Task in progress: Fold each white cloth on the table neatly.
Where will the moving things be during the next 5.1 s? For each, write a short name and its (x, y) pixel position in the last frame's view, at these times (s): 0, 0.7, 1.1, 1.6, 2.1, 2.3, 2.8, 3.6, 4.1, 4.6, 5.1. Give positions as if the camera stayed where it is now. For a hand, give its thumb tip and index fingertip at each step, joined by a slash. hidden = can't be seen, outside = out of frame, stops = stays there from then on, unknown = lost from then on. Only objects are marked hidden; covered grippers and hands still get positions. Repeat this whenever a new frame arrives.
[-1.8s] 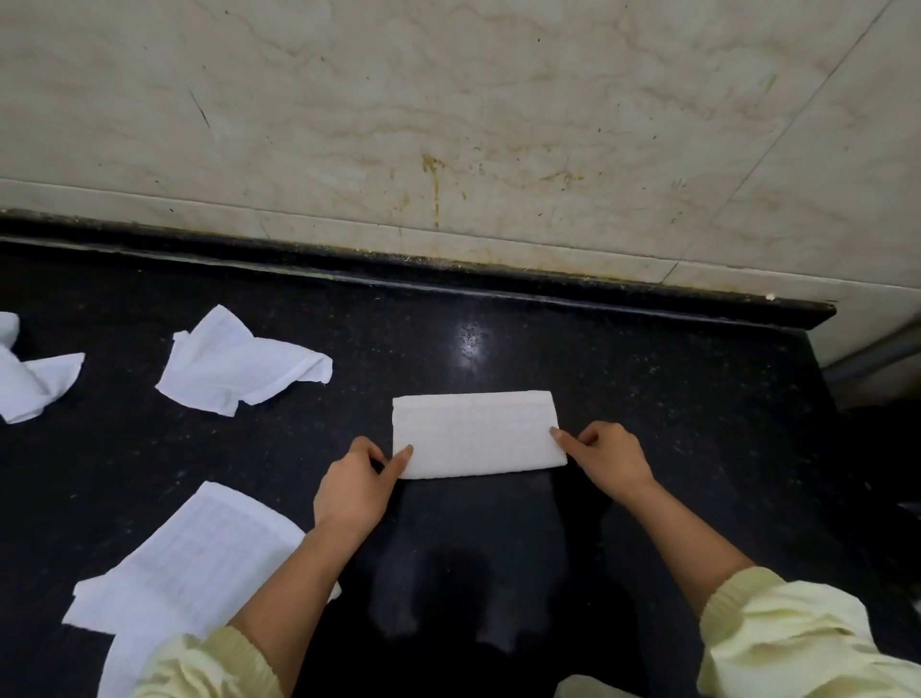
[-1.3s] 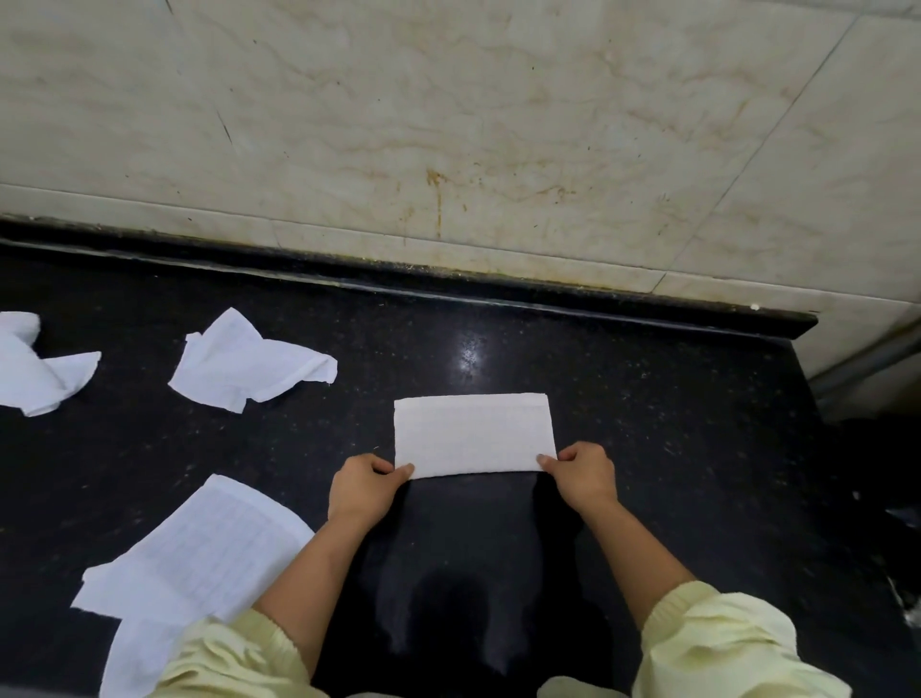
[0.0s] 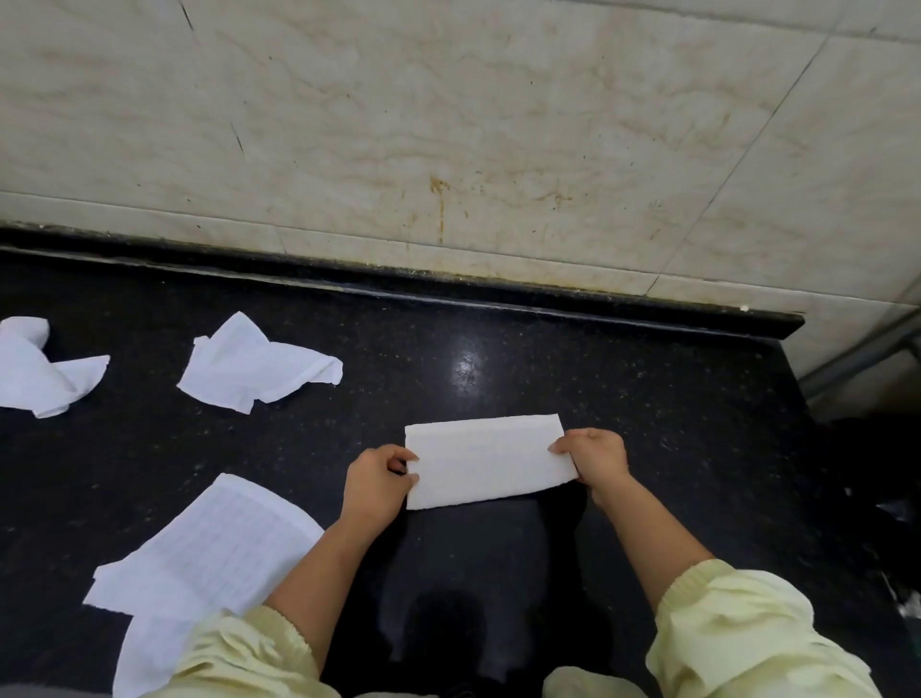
white cloth: (486, 461) (439, 460) (434, 458) (442, 462) (438, 462) (437, 456) (456, 448) (747, 466) outside outside outside
left hand: (414, 478)/(417, 460) (411, 488)/(415, 462) (410, 488)/(413, 463) (421, 472)/(404, 452) (405, 477)/(397, 455) (408, 472)/(408, 471) (438, 455)/(445, 456) (686, 439)/(689, 405) outside outside outside
right hand: (553, 449)/(557, 442) (436, 455)/(444, 447) (423, 464)/(427, 457) (497, 442)/(490, 443) (464, 456)/(472, 451) (454, 443)/(462, 438) (480, 430)/(479, 422) (764, 469)/(756, 436) outside outside outside

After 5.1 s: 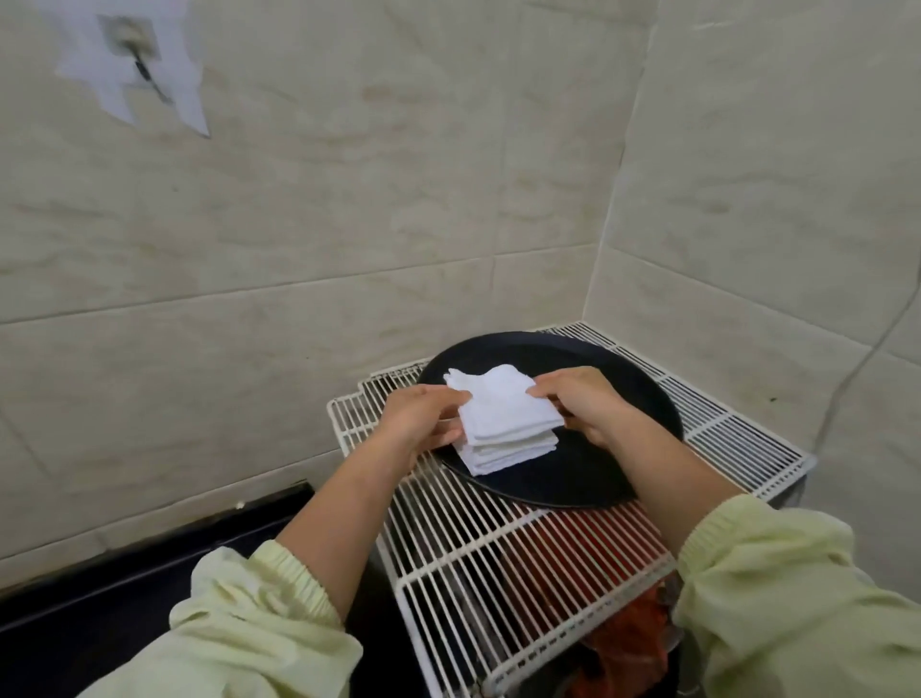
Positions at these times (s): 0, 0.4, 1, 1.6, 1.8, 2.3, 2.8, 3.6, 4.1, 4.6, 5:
white cloth: (505, 404) (500, 409) (486, 434) (443, 498) hidden hidden hidden hidden hidden hidden hidden
left hand: (471, 396)/(464, 396) (467, 417)/(456, 416) (411, 432)/(401, 427) outside outside unknown
right hand: (529, 392)/(526, 383) (525, 406)/(522, 404) (475, 395)/(477, 388) outside outside unknown

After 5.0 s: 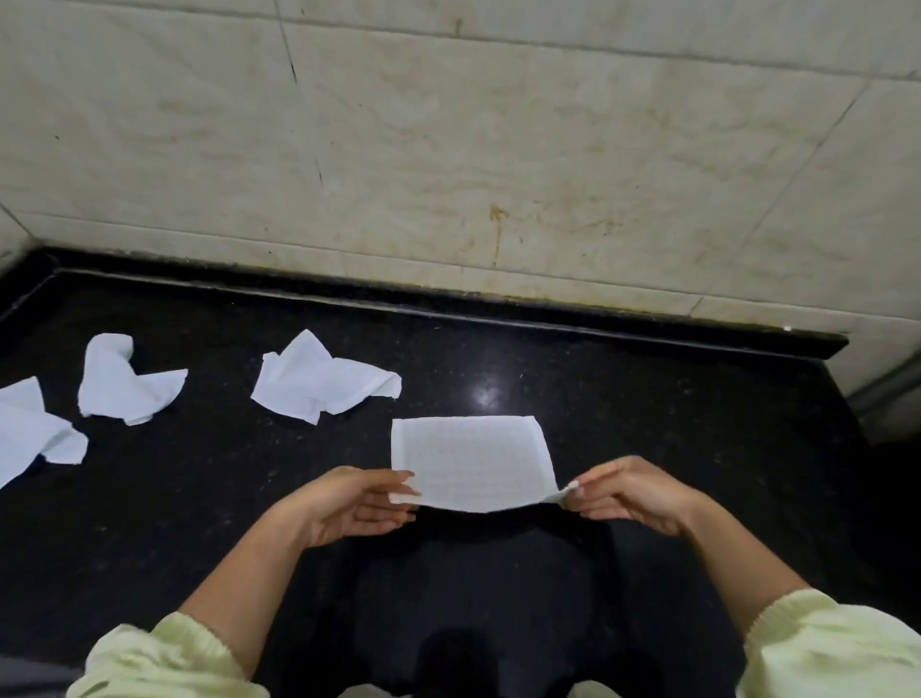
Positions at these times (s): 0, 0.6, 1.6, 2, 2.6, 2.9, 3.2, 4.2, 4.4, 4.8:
white cloth: (473, 463) (470, 455) (469, 446) (466, 448) (471, 477) (473, 484) (472, 483) (427, 480) stops
left hand: (412, 478)/(416, 493) (405, 442)/(403, 457) (401, 441)/(383, 472) (407, 465)/(402, 481) (407, 504)/(387, 499) (405, 513)/(383, 489) (407, 504)/(384, 467) (405, 503)/(398, 475) (402, 497)/(397, 476) (404, 477)/(396, 477)
right hand: (575, 497)/(564, 490) (537, 437)/(540, 441) (548, 430)/(564, 461) (538, 467)/(543, 475) (547, 498)/(559, 496) (543, 493)/(562, 485) (538, 482)/(556, 474) (423, 480)/(427, 473) (415, 485)/(417, 474) (431, 472)/(426, 470)

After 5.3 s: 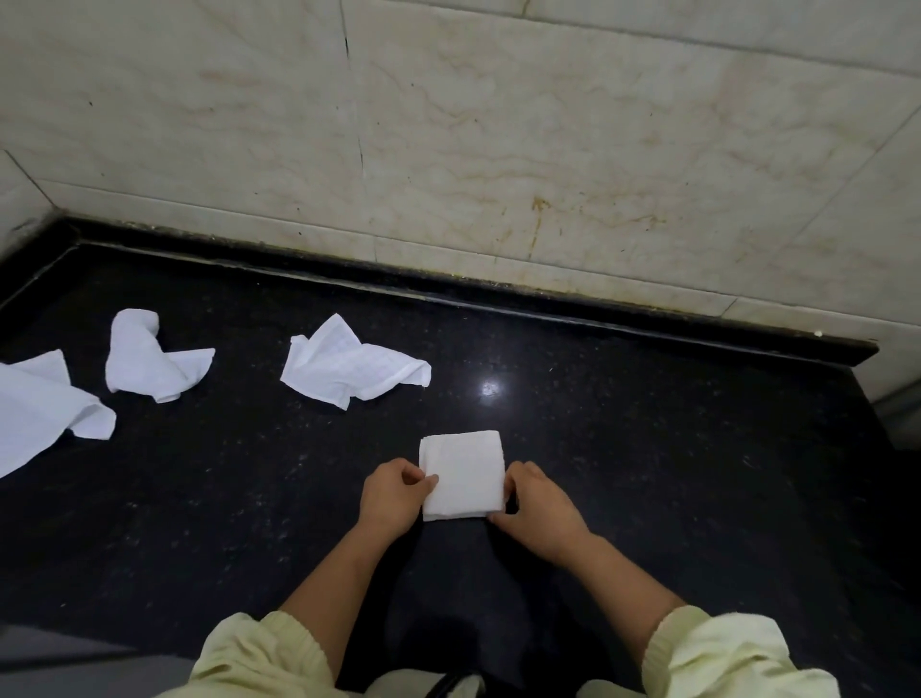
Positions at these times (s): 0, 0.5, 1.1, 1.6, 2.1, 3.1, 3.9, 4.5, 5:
white cloth: (462, 475) (462, 476) (463, 480) (465, 448) (517, 450) (846, 601) outside outside outside
left hand: (433, 474)/(423, 482) (429, 480)/(420, 487) (432, 508)/(417, 463) (448, 456)/(455, 470) (494, 466)/(509, 476) (813, 588)/(817, 555) outside outside outside
right hand: (490, 508)/(508, 494) (515, 507)/(523, 507) (488, 471)/(497, 468) (475, 434)/(479, 428) (533, 441)/(529, 429) (919, 635)/(891, 588) outside outside outside

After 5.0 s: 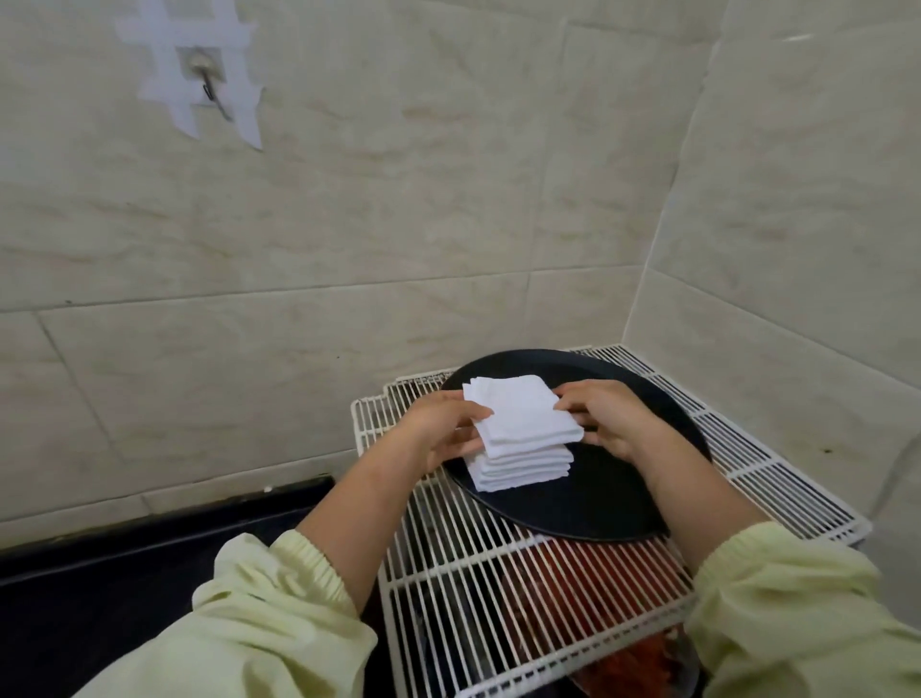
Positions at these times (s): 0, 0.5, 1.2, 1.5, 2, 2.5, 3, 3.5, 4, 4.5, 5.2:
left hand: (490, 418)/(491, 403) (480, 436)/(469, 418) (290, 451)/(286, 441) outside outside outside outside outside outside outside outside
right hand: (558, 412)/(547, 395) (551, 432)/(540, 421) (375, 424)/(371, 411) (121, 589)/(133, 580) outside outside outside outside outside outside outside

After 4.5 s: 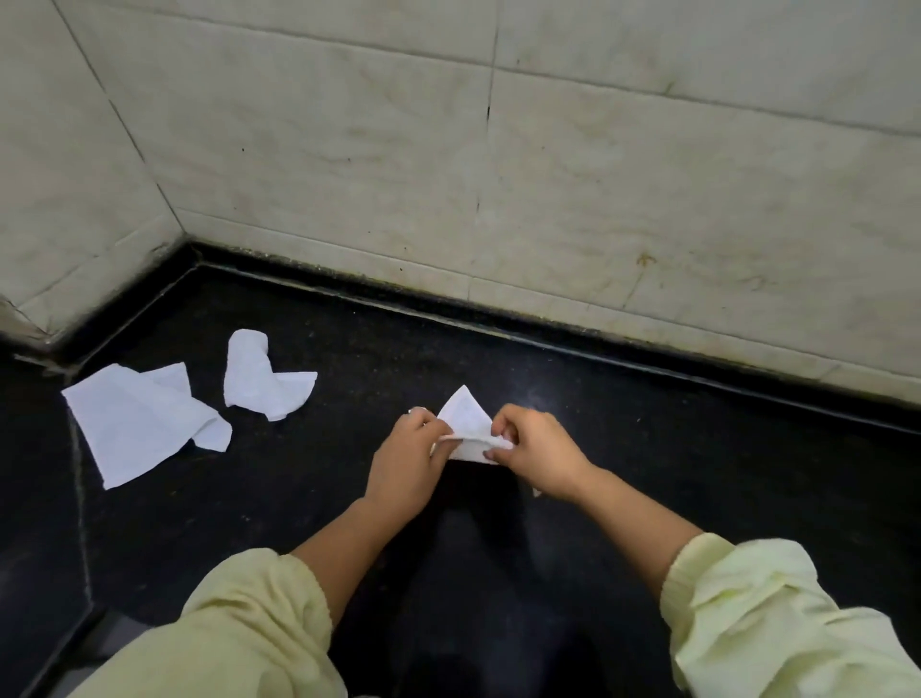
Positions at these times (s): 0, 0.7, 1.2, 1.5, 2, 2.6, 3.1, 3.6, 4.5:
white cloth: (468, 432) (506, 414) (517, 368) (509, 447) (505, 482) (503, 473) (500, 473) (503, 467) (502, 491)
left hand: (455, 437)/(451, 438) (431, 369)/(444, 375) (441, 362)/(450, 349) (433, 477)/(439, 477) (436, 502)/(434, 510) (446, 431)/(442, 442) (444, 423)/(433, 432) (445, 442)/(421, 452) (441, 508)/(422, 494)
right hand: (487, 451)/(497, 439) (574, 409)/(585, 411) (604, 373)/(597, 380) (594, 495)/(588, 488) (580, 519)/(592, 537) (581, 452)/(592, 471) (573, 447)/(579, 468) (575, 466)/(598, 485) (576, 527)/(595, 517)

